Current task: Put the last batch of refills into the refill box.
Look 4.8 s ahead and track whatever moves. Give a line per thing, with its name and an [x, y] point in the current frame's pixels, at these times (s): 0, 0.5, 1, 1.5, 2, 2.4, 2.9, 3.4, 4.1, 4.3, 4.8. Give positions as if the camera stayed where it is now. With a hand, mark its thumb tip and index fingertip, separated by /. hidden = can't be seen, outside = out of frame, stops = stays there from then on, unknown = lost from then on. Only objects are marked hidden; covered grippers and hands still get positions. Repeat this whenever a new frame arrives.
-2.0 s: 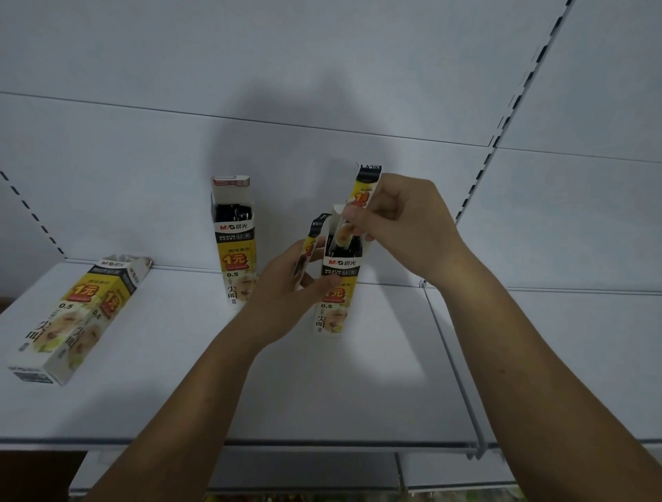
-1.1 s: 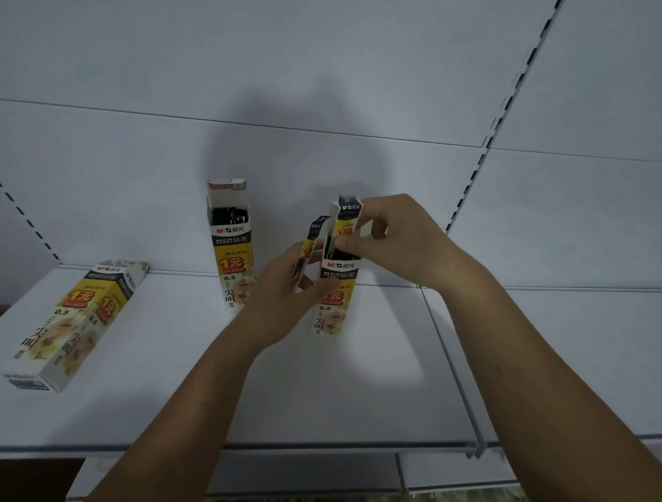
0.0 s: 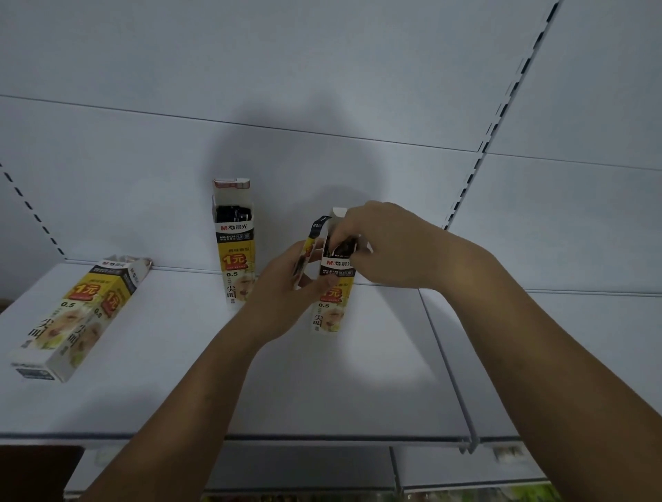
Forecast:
packaged pen refill: [308, 249] [306, 250] [307, 249] [317, 226] [419, 179] [386, 195] [364, 210] [361, 213] [386, 184] [382, 181] [367, 201]
left hand: [333, 274]/[334, 250] [331, 273]/[332, 248] [333, 275]/[332, 246] [310, 235]/[317, 252] [316, 240]/[307, 217] [338, 280]/[337, 247] [335, 280]/[332, 249] [335, 282]/[332, 250] [336, 282]/[334, 251] [336, 281]/[333, 251] [335, 292]/[333, 266]
right hand: [356, 251]/[325, 251] [359, 264]/[337, 254] [360, 266]/[335, 255] [366, 224]/[357, 210] [436, 159]/[429, 154] [397, 175]/[387, 172] [368, 195]/[358, 195] [363, 199]/[353, 199] [401, 160]/[391, 156] [396, 161]/[385, 158] [376, 182]/[365, 183]

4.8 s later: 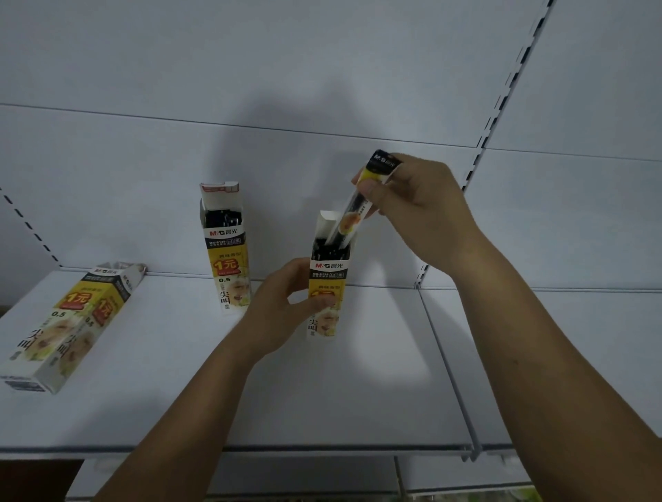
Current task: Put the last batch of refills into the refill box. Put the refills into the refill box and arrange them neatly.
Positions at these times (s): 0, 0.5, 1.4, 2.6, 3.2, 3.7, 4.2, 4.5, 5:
packaged pen refill: [359, 203] [351, 202] [335, 243] hidden hidden hidden hidden hidden hidden
left hand: [330, 296]/[328, 269] [333, 293]/[330, 263] [337, 280]/[334, 250] [333, 278]/[330, 245] [293, 285]/[291, 248] [369, 356]/[370, 321] outside outside outside
right hand: [368, 182]/[357, 184] [357, 185]/[346, 189] [342, 233]/[326, 247] [369, 252]/[337, 225] [352, 264]/[362, 235] [436, 346]/[452, 314] outside outside outside

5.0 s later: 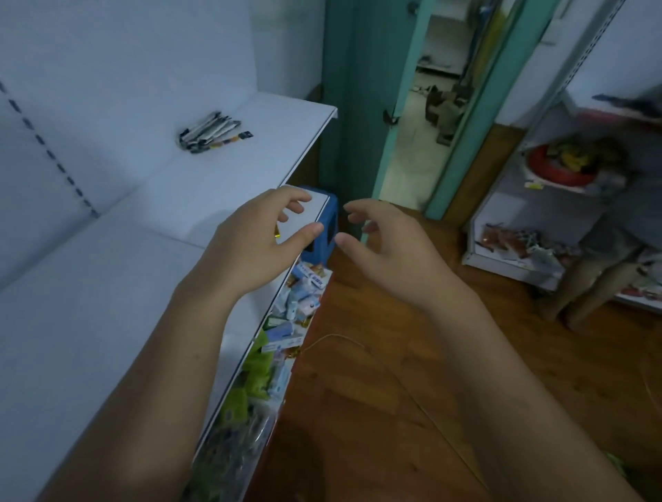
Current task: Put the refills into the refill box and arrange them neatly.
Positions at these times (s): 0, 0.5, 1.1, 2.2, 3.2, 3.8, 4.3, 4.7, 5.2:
bunch of packaged pen refills: [209, 131] [209, 131] [209, 131] [222, 132] [187, 110] [217, 107] [202, 112] [175, 110] [177, 117]
packaged pen refill: [221, 142] [221, 142] [221, 142] [221, 142] [233, 152] [235, 130] [212, 124] hidden hidden
left hand: [318, 223]/[310, 196] [341, 146]/[331, 132] [252, 134]/[232, 117] [229, 124]/[218, 122] [202, 108]/[209, 119] [237, 103]/[237, 105] [224, 116]/[227, 117] [199, 105]/[204, 114] [201, 112]/[201, 122]
right hand: [338, 234]/[346, 203] [357, 147]/[354, 131] [269, 115]/[261, 105] [245, 100]/[237, 98] [248, 142]/[251, 138] [244, 113]/[233, 104] [221, 105]/[214, 99] [234, 140]/[218, 134] [237, 139]/[226, 142]

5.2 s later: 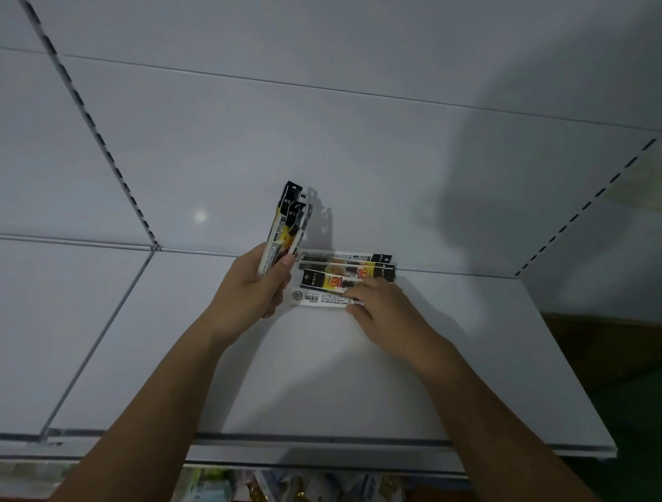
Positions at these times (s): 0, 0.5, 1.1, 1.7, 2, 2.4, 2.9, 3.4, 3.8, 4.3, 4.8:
bunch of packaged pen refills: [284, 233] [300, 237] [324, 243] [50, 329] outside outside hidden hidden outside outside outside
pair of white refill packets: [329, 299] [339, 306] [356, 264] [156, 311] outside outside outside outside outside outside outside
left hand: [290, 253]/[293, 260] [318, 273]/[309, 267] [342, 278]/[341, 281] [48, 343]/[91, 334] outside outside unknown
right hand: [349, 305]/[343, 293] [351, 311]/[340, 301] [361, 249]/[344, 257] [144, 302]/[114, 315] outside outside outside outside outside outside outside

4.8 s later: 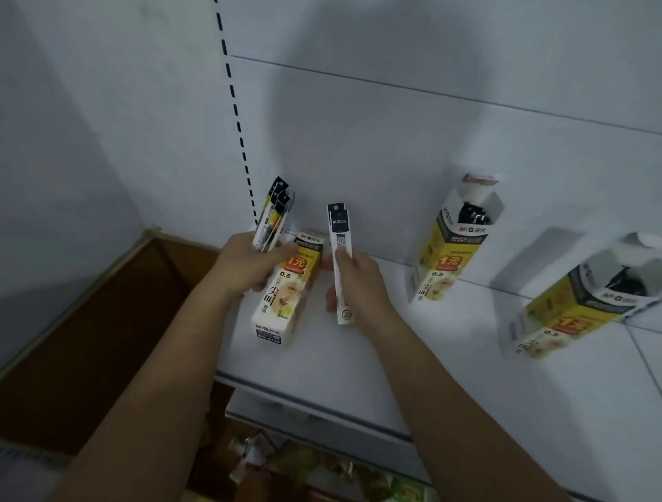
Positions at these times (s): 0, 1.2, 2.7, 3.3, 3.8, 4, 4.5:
yellow and white refill box: [289, 288] [362, 259] [369, 248] stops
bunch of packaged pen refills: [272, 217] [311, 202] [315, 219] [313, 215] [282, 195] [296, 189] [327, 192]
pair of white refill packets: [341, 263] [463, 120] hidden hidden hidden hidden hidden
pair of packaged pen refills: hidden hidden hidden [361, 251] [448, 198] [490, 152] [448, 145]
left hand: [297, 248]/[281, 259] [356, 254]/[346, 231] [322, 241]/[335, 234] [330, 248]/[345, 242] [305, 222]/[313, 242] [340, 230]/[320, 209] [357, 239]/[349, 214]
right hand: [341, 250]/[327, 262] [447, 131]/[443, 103] [345, 240]/[339, 236] [352, 236]/[343, 248] [442, 183]/[426, 210] [479, 139]/[460, 170] [436, 135]/[426, 150]

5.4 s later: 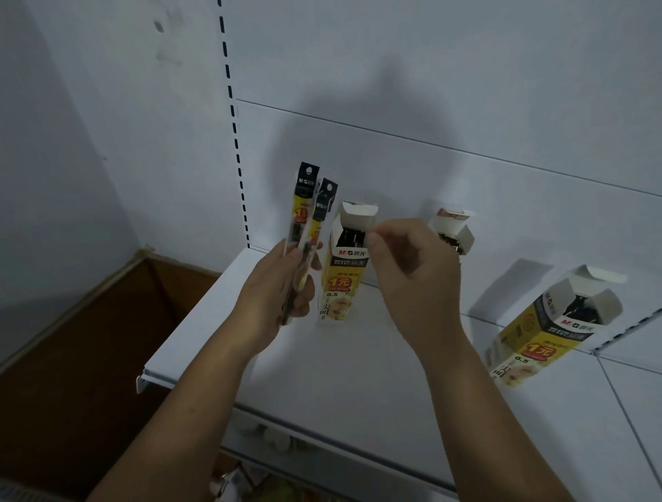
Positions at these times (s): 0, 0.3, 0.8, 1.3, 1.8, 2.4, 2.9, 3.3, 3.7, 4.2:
bunch of packaged pen refills: [306, 230] [318, 241] [295, 234] [325, 217] [324, 219] [322, 220] [319, 239] [314, 238] [294, 217] [308, 214]
pair of packaged pen refills: hidden hidden [368, 262] [442, 184] [400, 196] hidden hidden hidden hidden hidden
pair of packaged pen refills: hidden hidden hidden hidden hidden hidden [342, 251] [359, 264] [445, 195] [366, 212]
left hand: [303, 245]/[316, 262] [313, 265]/[331, 276] [301, 261]/[316, 280] [353, 261]/[340, 233] [347, 261]/[340, 236] [347, 255]/[334, 233] [307, 257]/[331, 263] [308, 262]/[328, 275] [336, 263]/[318, 229] [346, 262]/[327, 235]
right hand: [374, 236]/[371, 236] [328, 265]/[326, 261] [377, 249]/[365, 255] [447, 173]/[430, 190] [394, 191]/[384, 209] [372, 224]/[364, 218] [348, 251]/[344, 245] [361, 250]/[353, 263] [439, 183]/[422, 199] [352, 212]/[356, 220]

